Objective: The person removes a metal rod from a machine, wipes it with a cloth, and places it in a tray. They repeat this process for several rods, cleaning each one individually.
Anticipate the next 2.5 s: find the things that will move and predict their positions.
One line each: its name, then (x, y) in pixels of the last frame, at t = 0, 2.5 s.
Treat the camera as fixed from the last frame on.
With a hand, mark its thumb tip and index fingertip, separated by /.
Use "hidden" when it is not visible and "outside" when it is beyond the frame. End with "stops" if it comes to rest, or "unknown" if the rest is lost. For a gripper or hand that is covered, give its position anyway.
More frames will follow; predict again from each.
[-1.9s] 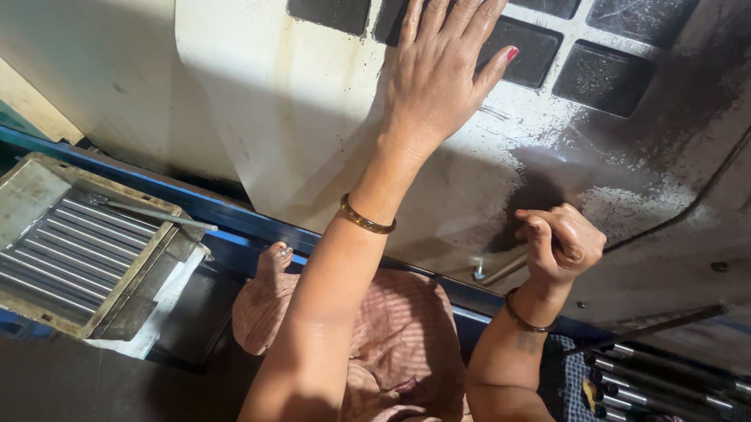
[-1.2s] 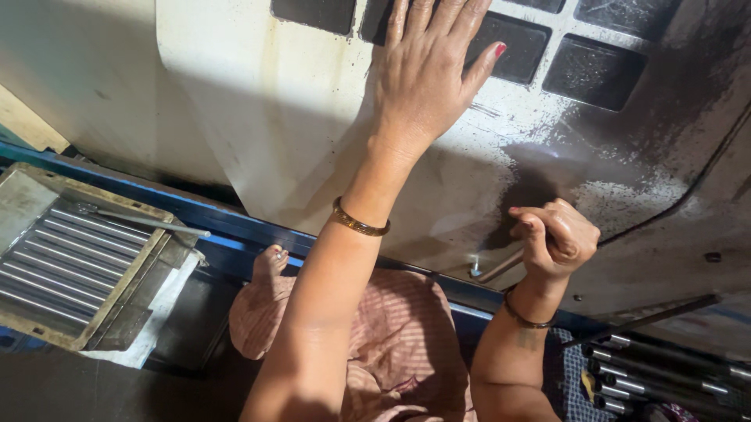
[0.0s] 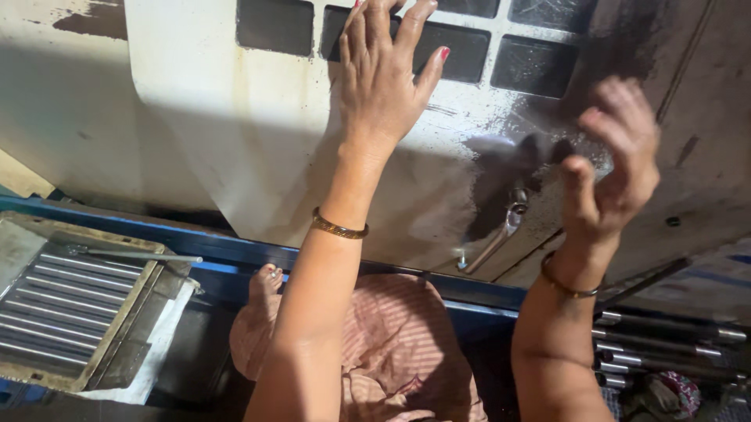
left hand: (441, 52)/outside (511, 211)/(537, 188)
right hand: (574, 161)/(585, 118) (639, 83)/(686, 39)

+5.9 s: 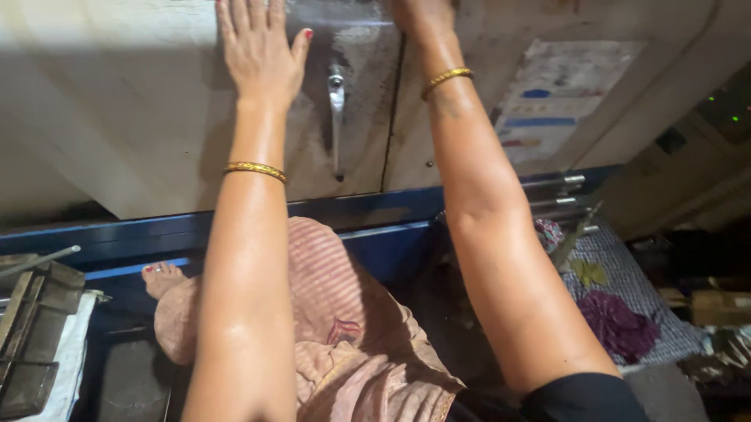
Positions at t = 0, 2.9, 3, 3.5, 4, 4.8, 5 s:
white sliding machine door with windows and handle: (199, 88) (30, 133) (22, 134) (9, 160) outside outside outside
left hand: (309, 29)/outside (68, 129)/(56, 80) (59, 128)/(46, 81) (52, 140)/outside (67, 148)/(40, 116) (65, 147)/(51, 130) (69, 147)/(54, 131)

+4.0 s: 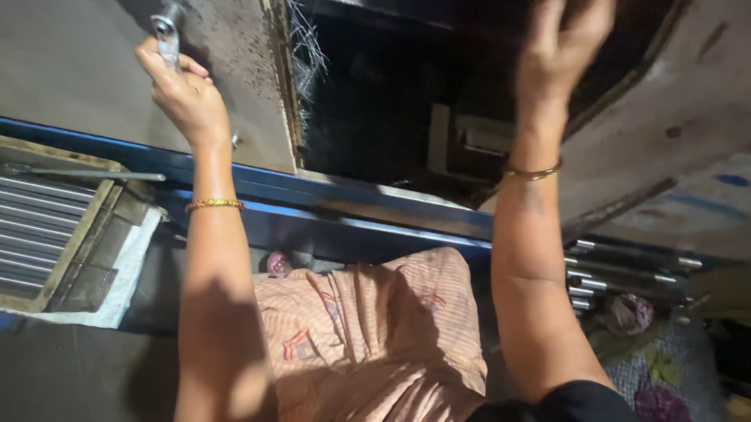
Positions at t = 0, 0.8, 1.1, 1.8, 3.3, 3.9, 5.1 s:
white sliding machine door with windows and handle: (100, 64) (93, 48) (87, 34) (82, 35) (256, 123) hidden hidden
shiny steel rod: hidden hidden outside hidden (465, 243) (633, 364) (660, 367)
left hand: (183, 80)/(167, 40) (182, 80)/(174, 60) (186, 82)/(177, 61) (190, 83)/(182, 66) (259, 128)/(236, 118) (548, 335)/(577, 340) (559, 301)/(563, 294)

